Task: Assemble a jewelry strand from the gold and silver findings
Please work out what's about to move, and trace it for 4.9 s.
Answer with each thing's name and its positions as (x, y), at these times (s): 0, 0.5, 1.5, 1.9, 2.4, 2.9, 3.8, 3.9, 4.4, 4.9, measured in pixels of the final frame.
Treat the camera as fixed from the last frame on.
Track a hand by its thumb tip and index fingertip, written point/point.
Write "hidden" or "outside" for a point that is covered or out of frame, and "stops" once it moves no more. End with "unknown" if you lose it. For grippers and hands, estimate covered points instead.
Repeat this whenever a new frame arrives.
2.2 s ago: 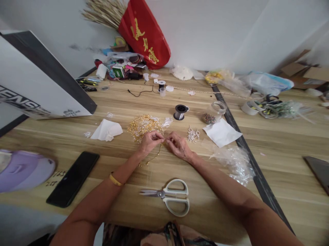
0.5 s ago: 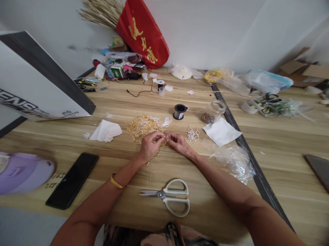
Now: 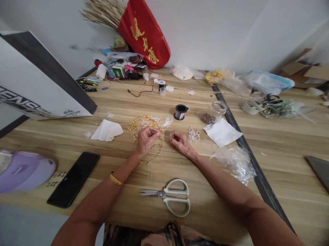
left hand: (162, 133)/(158, 132) (163, 137)/(162, 135) (166, 146)/(169, 136) (168, 145)/(166, 143) (162, 132)/(163, 141) (160, 132)/(165, 140) (166, 141)/(164, 142) (166, 144)/(165, 143) (165, 142)/(165, 142) (165, 140)/(165, 139)
right hand: (170, 140)/(170, 141) (169, 140)/(171, 141) (173, 136)/(174, 141) (172, 136)/(174, 139) (170, 138)/(170, 138) (163, 146)/(166, 144) (170, 139)/(168, 140) (169, 139)/(168, 141) (169, 138)/(169, 139) (167, 141)/(166, 141)

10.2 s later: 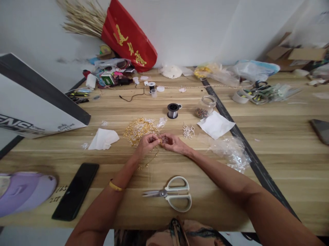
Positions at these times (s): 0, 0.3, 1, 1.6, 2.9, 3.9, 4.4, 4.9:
gold beaded jewelry strand: (158, 148) (158, 147) (157, 147) (156, 146) (147, 149) stops
white-handled scissors: (169, 193) (169, 193) (169, 193) (169, 193) (169, 193) (164, 185) (171, 156) (172, 149)
left hand: (162, 141)/(158, 143) (163, 141)/(159, 143) (161, 140)/(159, 140) (160, 139)/(157, 138) (152, 135)/(151, 136) (154, 137)/(153, 135) (153, 135)/(151, 134) (152, 134)/(148, 134)
right hand: (160, 145)/(158, 140) (161, 144)/(160, 140) (166, 133)/(163, 139) (171, 128)/(168, 137) (165, 146)/(167, 149) (171, 187)/(163, 183) (175, 166)/(167, 155) (169, 157)/(168, 150)

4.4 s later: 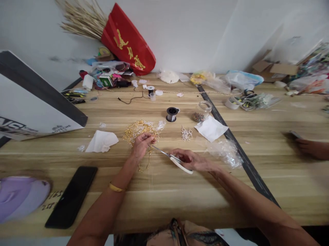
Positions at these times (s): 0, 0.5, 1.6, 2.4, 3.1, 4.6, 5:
white-handled scissors: (172, 158) (173, 151) (165, 152) (164, 149) (191, 121) outside (287, 78)
left hand: (155, 138)/(152, 137) (154, 137)/(149, 136) (154, 137)/(151, 137) (155, 137)/(152, 138) (163, 145)/(163, 142) (228, 160)/(232, 164) unknown
right hand: (178, 167)/(169, 157) (171, 158)/(169, 152) (160, 152)/(160, 152) (161, 149)/(161, 150) (197, 114)/(182, 118) outside/(301, 9) (308, 65)/(254, 73)

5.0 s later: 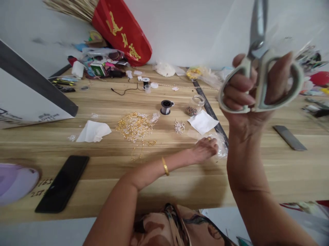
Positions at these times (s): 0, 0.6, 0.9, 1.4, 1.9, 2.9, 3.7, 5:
gold beaded jewelry strand: (145, 146) (147, 144) (148, 145) (146, 143) (146, 141) (152, 139) (141, 133) (148, 140)
white-handled scissors: (260, 65) (174, 141) (171, 144) (175, 149) stops
right hand: (278, 53)/(237, 62) (176, 144)/(177, 142) (174, 147)/(176, 144) (155, 139)/(154, 140) (156, 131)/(158, 133) (158, 131)/(158, 132) (160, 129)/(160, 132) (155, 133)/(156, 135)

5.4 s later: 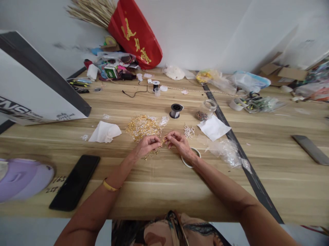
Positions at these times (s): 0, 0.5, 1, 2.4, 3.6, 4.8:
right hand: (168, 137)/(168, 139) (167, 138)/(167, 140) (163, 143)/(164, 141) (164, 141)/(163, 140) (166, 140)/(165, 142) (164, 145)/(162, 143)

